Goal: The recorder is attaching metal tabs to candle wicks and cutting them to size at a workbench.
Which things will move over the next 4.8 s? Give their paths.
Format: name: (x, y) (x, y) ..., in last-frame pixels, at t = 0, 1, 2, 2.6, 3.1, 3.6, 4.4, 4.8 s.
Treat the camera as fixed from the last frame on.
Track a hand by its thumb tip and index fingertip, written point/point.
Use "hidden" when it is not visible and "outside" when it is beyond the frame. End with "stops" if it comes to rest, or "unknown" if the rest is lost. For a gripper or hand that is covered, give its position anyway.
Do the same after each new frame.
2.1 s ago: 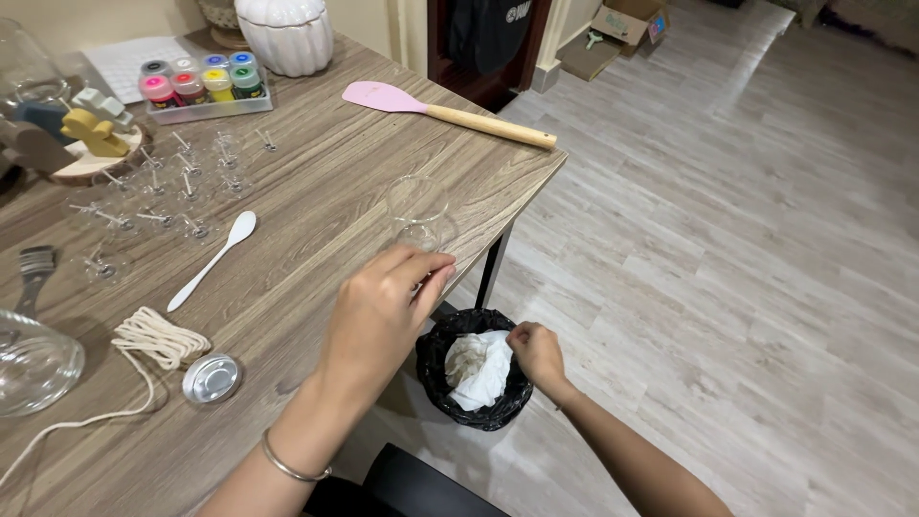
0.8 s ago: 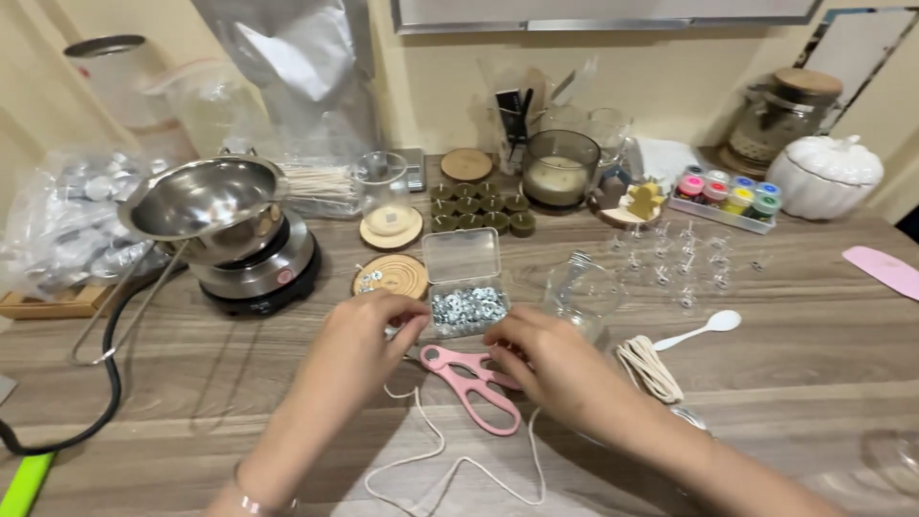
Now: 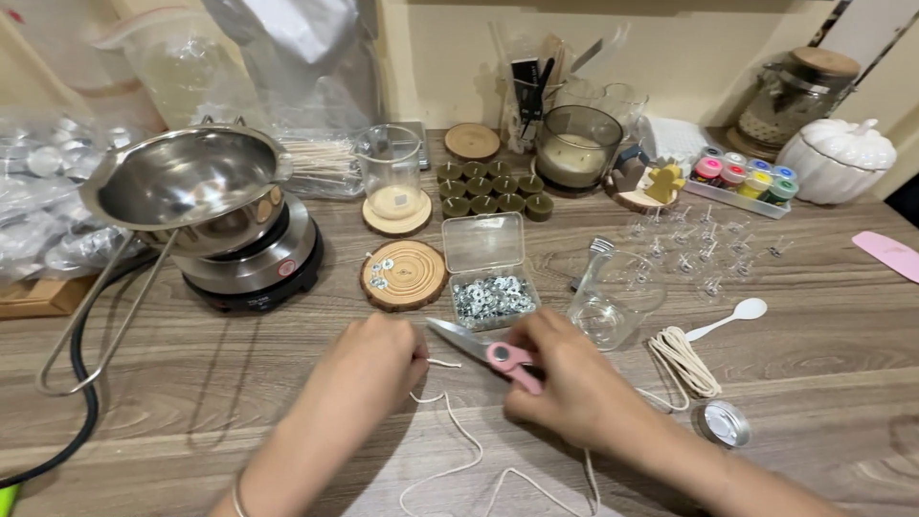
pink-handled scissors: (505, 359) (482, 403) stops
white cotton wick string: (448, 405) (505, 449) (603, 457) (551, 468) (519, 453) (460, 439) (472, 426) (476, 426)
small metal wick tab: hidden hidden hidden hidden (449, 313) (455, 329) stops
left hand: (416, 363)/(407, 361) (483, 396)/(484, 388) (436, 316)/(443, 317) (462, 308)/(454, 298) (433, 309)/(452, 310) (439, 329)/(454, 315) (451, 348)/(451, 316) (450, 345)/(448, 305)
right hand: (512, 396)/(509, 341) (515, 349)/(500, 348) (515, 369)/(501, 365) (497, 372)/(485, 365) (489, 344)/(484, 323) (470, 347)/(473, 326) (471, 337)/(462, 332) (475, 342)/(468, 332)

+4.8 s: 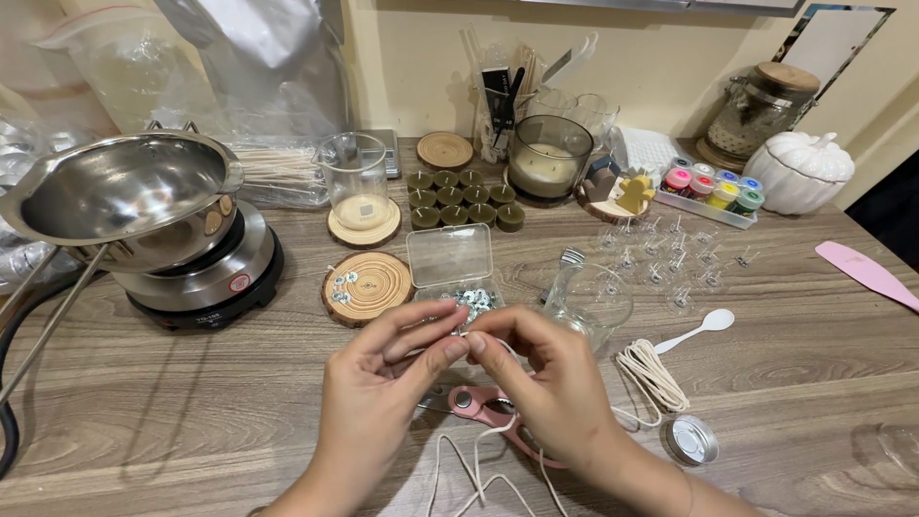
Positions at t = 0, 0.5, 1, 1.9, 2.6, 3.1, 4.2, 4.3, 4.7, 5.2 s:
white cotton wick string: (478, 441) (474, 435) (471, 445) (490, 442) (482, 440) (495, 447) (531, 467) (540, 472) (566, 416) (540, 460)
small metal wick tab: (461, 335) (461, 335) (462, 341) (467, 343) (460, 341) (467, 346) (463, 346) (466, 349) (472, 357) (468, 348)
left hand: (452, 348)/(450, 306) (456, 349)/(455, 290) (458, 356)/(457, 290) (461, 361)/(465, 331) (453, 360)/(458, 332) (459, 366)/(463, 339) (456, 363)/(461, 338) (458, 364)/(464, 340) (461, 373)/(471, 348) (463, 365)/(471, 341)
right hand: (478, 345)/(470, 335) (480, 345)/(479, 329) (479, 350)/(473, 335) (483, 353)/(470, 349) (483, 349)/(486, 331) (483, 346)/(482, 337) (479, 356)/(473, 341) (478, 356)/(472, 344) (486, 355)/(476, 365) (483, 356)/(476, 341)

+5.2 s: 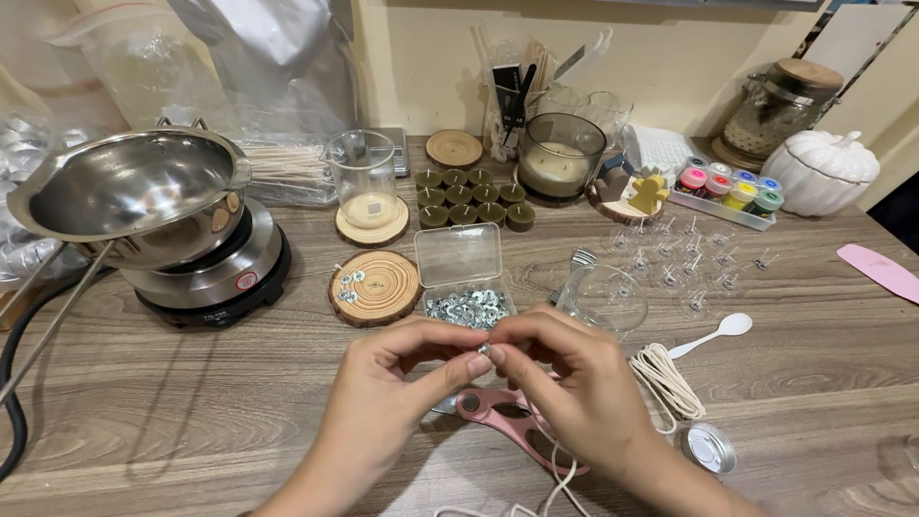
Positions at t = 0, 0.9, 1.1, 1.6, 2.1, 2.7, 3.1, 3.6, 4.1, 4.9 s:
white cotton wick string: (557, 467) (554, 457) (555, 453) (574, 483) (571, 481) (565, 474) (563, 477) (559, 481) (558, 486) (550, 480)
small metal wick tab: (484, 349) (486, 354) (483, 344) (479, 348) (478, 357) (474, 360) (473, 357) (473, 349) (467, 358) (464, 356)
left hand: (479, 367)/(487, 342) (479, 372)/(488, 348) (471, 361)/(478, 337) (469, 361)/(468, 341) (468, 367)/(464, 350) (463, 374)/(462, 362) (464, 373)/(463, 368) (462, 366)/(468, 349) (460, 365)/(464, 353) (460, 362)/(463, 357)
right hand: (499, 357)/(492, 342) (500, 354)/(490, 369) (503, 347)/(490, 350) (492, 360)/(481, 334) (487, 373)/(475, 347) (486, 374)/(474, 352) (487, 368)/(476, 347) (486, 366)/(479, 340) (484, 370)/(473, 342) (478, 367)/(468, 346)

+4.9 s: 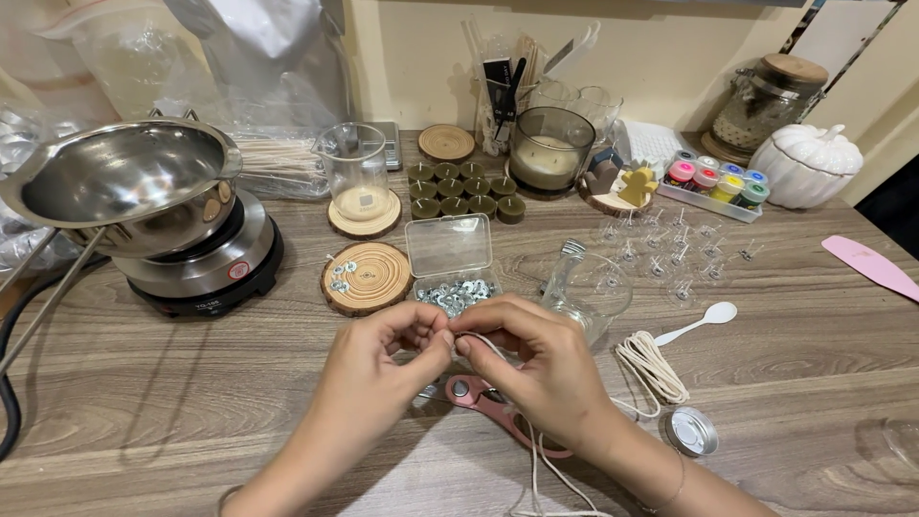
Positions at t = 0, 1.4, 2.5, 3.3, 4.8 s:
small metal wick tab: (454, 336) (463, 323) stops
left hand: (450, 343)/(453, 339) (451, 337)/(458, 312) (461, 343)/(465, 320) (457, 341)/(455, 318) (455, 343)/(458, 327)
right hand: (467, 346)/(457, 326) (480, 336)/(474, 316) (481, 328)/(471, 331) (480, 334)/(473, 325) (485, 339)/(479, 327)

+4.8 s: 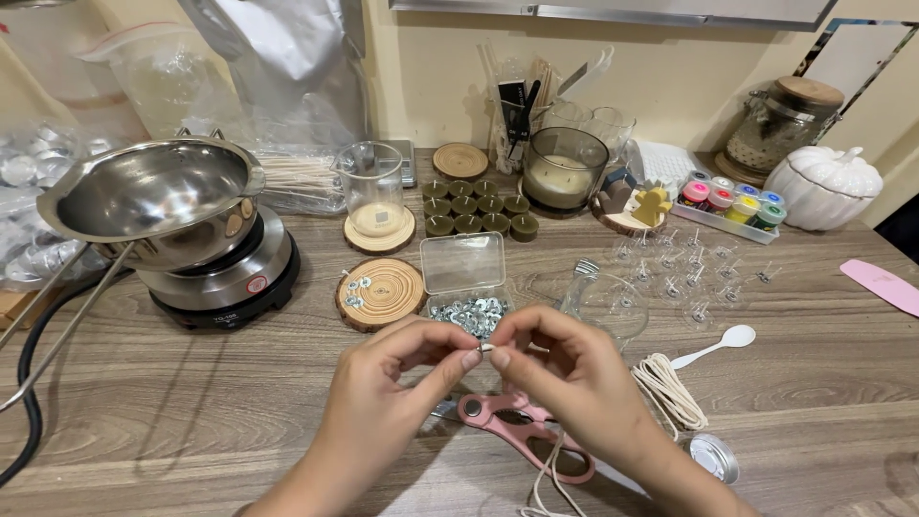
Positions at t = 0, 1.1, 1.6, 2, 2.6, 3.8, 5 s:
white cotton wick string: (551, 462) (555, 462) (553, 469) (551, 471) (555, 463) (555, 456) (547, 358)
small metal wick tab: (482, 348) (487, 351) (485, 354) (483, 353) (488, 327) (486, 336) (463, 326)
left hand: (468, 364)/(471, 347) (477, 364)/(475, 342) (474, 363)/(482, 352) (475, 358)/(481, 355) (468, 338)/(470, 325) (475, 366)/(472, 335) (448, 332)/(459, 320)
right hand: (498, 360)/(492, 348) (500, 355)/(490, 361) (494, 373)/(488, 334) (492, 366)/(491, 337) (505, 348)/(505, 325) (497, 355)/(488, 315) (490, 444)/(496, 417)

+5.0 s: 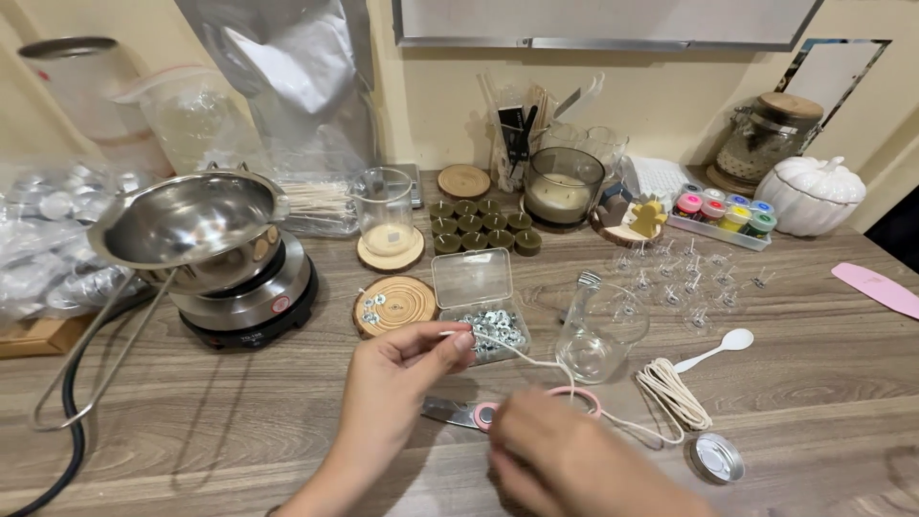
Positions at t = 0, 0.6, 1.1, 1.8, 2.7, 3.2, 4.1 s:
pink-handled scissors: (485, 416) (485, 416) (485, 416) (485, 416) (512, 423) (542, 495) (515, 429)
white cotton wick string: (553, 365) (554, 349) (515, 358) (588, 500) (550, 370) (569, 398) (587, 391)
small metal wick tab: (472, 336) (478, 340) (481, 343) (488, 351) (478, 343) (482, 348) (490, 337)
left hand: (459, 342)/(468, 330) (464, 348)/(475, 334) (467, 353)/(478, 336) (469, 356)/(484, 343) (459, 341)/(477, 338) stops
right hand: (501, 448)/(507, 421) (548, 436)/(542, 409) (523, 424)/(525, 390) (492, 369)/(494, 335) (551, 453)/(542, 395) outside/(570, 465) (525, 443)/(487, 471)

